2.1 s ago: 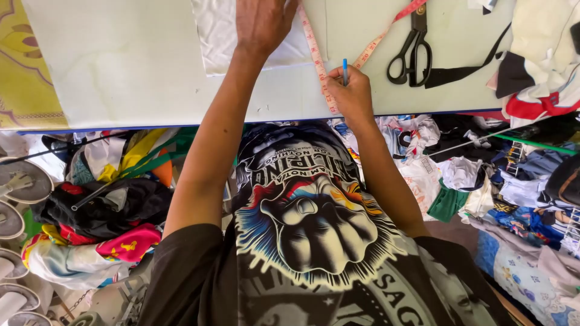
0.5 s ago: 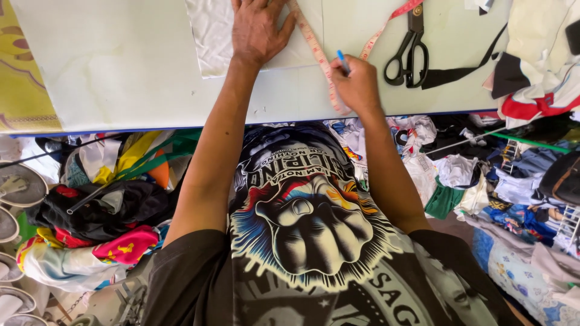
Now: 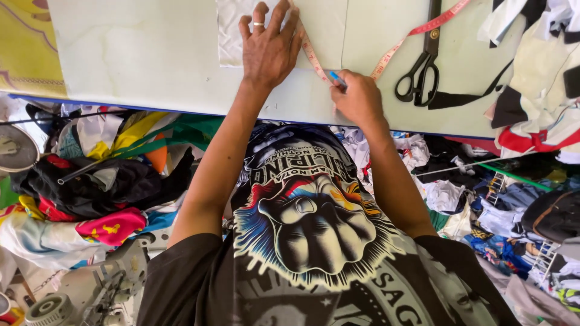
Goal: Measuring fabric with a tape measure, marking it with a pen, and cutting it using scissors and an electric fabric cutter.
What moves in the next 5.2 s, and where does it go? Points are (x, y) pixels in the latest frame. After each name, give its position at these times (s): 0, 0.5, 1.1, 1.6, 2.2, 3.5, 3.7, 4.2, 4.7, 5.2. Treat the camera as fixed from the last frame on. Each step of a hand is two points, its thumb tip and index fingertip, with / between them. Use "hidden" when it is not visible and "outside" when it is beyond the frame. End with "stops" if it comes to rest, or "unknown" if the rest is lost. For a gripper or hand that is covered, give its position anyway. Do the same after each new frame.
pink measuring tape: (384, 62) (399, 35) stops
blue pen: (339, 81) (376, 49) (370, 53) (363, 50) stops
left hand: (302, 31)/(293, 9) (302, 85)/(293, 62) (300, 81)/(287, 62) (233, 71)/(220, 61) (224, 76)/(218, 64) (224, 75)/(221, 64) (223, 75)/(221, 64) (224, 75)/(221, 64) (224, 75)/(222, 64) (225, 75)/(215, 69)
right hand: (334, 87)/(336, 86) (367, 61)/(364, 63) (358, 61)/(357, 65) (352, 60)/(351, 64) (353, 61)/(352, 65) (358, 62)/(356, 66) stops

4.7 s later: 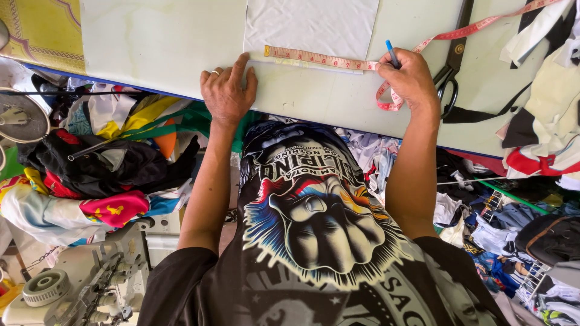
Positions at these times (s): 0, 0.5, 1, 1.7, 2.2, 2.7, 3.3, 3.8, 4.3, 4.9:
blue pen: (392, 53) (392, 54) (399, 50) (406, 48) (407, 47) (407, 47) (408, 49) (403, 51) (402, 52) (340, 46)
white fabric piece: (312, 14) (312, 14) (311, 12) (313, 14) (315, 14) (315, 13) outside outside outside outside
left hand: (246, 66)/(245, 55) (247, 66)/(238, 59) (251, 57)/(247, 60) (256, 64)/(261, 54) (262, 62)/(265, 61) (258, 63)/(265, 60) (260, 70)/(269, 60) (259, 69)/(266, 58) (260, 69)/(269, 60) (270, 71)/(274, 61)
right hand: (382, 67)/(379, 71) (382, 67)/(380, 72) (385, 59)/(387, 66) (392, 54)/(392, 59) (393, 54)/(393, 60) (393, 55)/(392, 59) (391, 55)/(391, 59) (389, 62)/(389, 63) (391, 68)/(386, 66) (334, 48)/(333, 34)

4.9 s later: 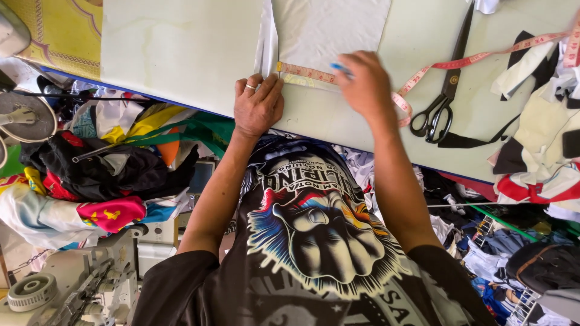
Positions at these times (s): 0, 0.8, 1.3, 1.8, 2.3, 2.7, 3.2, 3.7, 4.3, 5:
pink measuring tape: (413, 81) (409, 82) (410, 82) (411, 81) (410, 81) (429, 69) (428, 71) (427, 72) (419, 81) (414, 87)
blue pen: (343, 70) (295, 75) (293, 74) (292, 74) (293, 74) (402, 83) (401, 91) (401, 90) (420, 114) (374, 123)
left hand: (275, 89)/(280, 79) (275, 88)/(280, 78) (274, 88)/(279, 78) (253, 85)/(252, 74) (272, 84)/(276, 68) (276, 84)/(279, 70) (276, 84)/(281, 71) (276, 84)/(281, 73) (281, 84)/(284, 71) (352, 96)/(360, 90)
right hand: (336, 71)/(336, 58) (297, 77)/(290, 69) (293, 77)/(284, 67) (293, 78)/(285, 68) (292, 76)/(285, 67) (394, 81)/(396, 79) (392, 92)/(398, 83) (393, 91)/(398, 81) (434, 104)/(404, 98) (367, 110)/(369, 104)

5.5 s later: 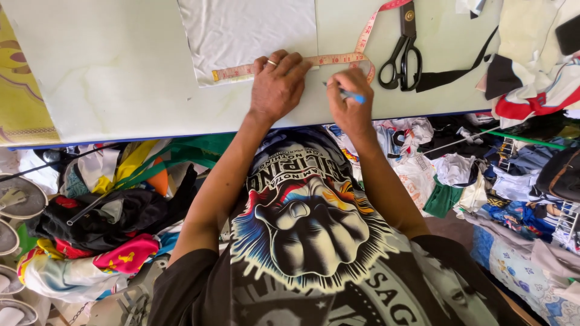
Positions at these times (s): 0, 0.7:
blue pen: (347, 93) (328, 64)
left hand: (301, 75)/(309, 62) (300, 64)/(300, 52)
right hand: (331, 78)/(331, 87) (331, 73)/(336, 63)

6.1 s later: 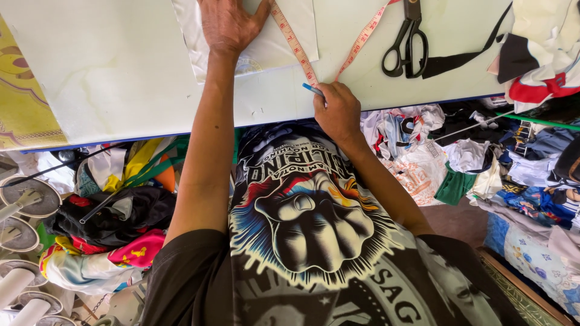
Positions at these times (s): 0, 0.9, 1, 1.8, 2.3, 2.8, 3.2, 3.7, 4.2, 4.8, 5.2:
pink measuring tape: (357, 47) (361, 36) (361, 35) (361, 30) (336, 74) (365, 18) (361, 16) (362, 12) (362, 11) (365, 11) (366, 8)
blue pen: (314, 91) (305, 82) (304, 83) (303, 80) (345, 8) outside (302, 1) outside outside outside outside
right hand: (322, 93)/(317, 86) (318, 85)/(308, 67) (317, 85)/(307, 66) (314, 81)/(306, 68) (328, 1)/(320, 17) outside outside outside outside outside outside

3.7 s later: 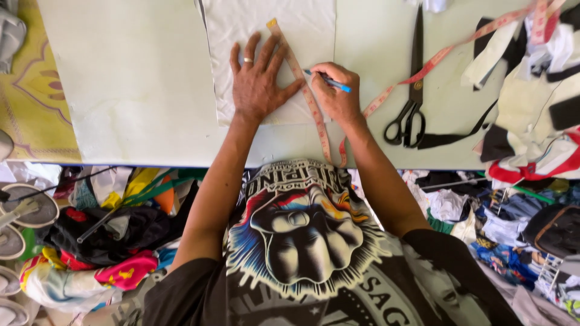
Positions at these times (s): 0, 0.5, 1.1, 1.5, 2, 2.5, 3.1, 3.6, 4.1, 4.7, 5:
pink measuring tape: (379, 101) (379, 98) (380, 98) (382, 96) (382, 97) (382, 96) (365, 114) (334, 135) (309, 146) (305, 146) (304, 146)
blue pen: (329, 81) (313, 53) (308, 26) (308, 25) (309, 22) (307, 25) (319, 149) (278, 162) (245, 176) (240, 179) (241, 179)
left hand: (305, 79)/(284, 43) (303, 78)/(285, 42) (300, 80)/(285, 45) (301, 80)/(285, 46) (301, 80)/(285, 46) (304, 80)/(284, 43) (298, 82)/(283, 45) (233, 84)/(236, 70) (224, 92)/(221, 78) (221, 89)/(215, 81) (222, 91)/(215, 81)
right hand: (317, 73)/(311, 70) (296, 45)/(294, 42) (289, 21)/(288, 19) (288, 21)/(286, 20) (287, 16)/(286, 14) (291, 17)/(288, 17) (315, 138)/(312, 127) (264, 163)/(267, 151) (228, 181)/(226, 170) (224, 182)/(221, 172) (225, 182)/(220, 173)

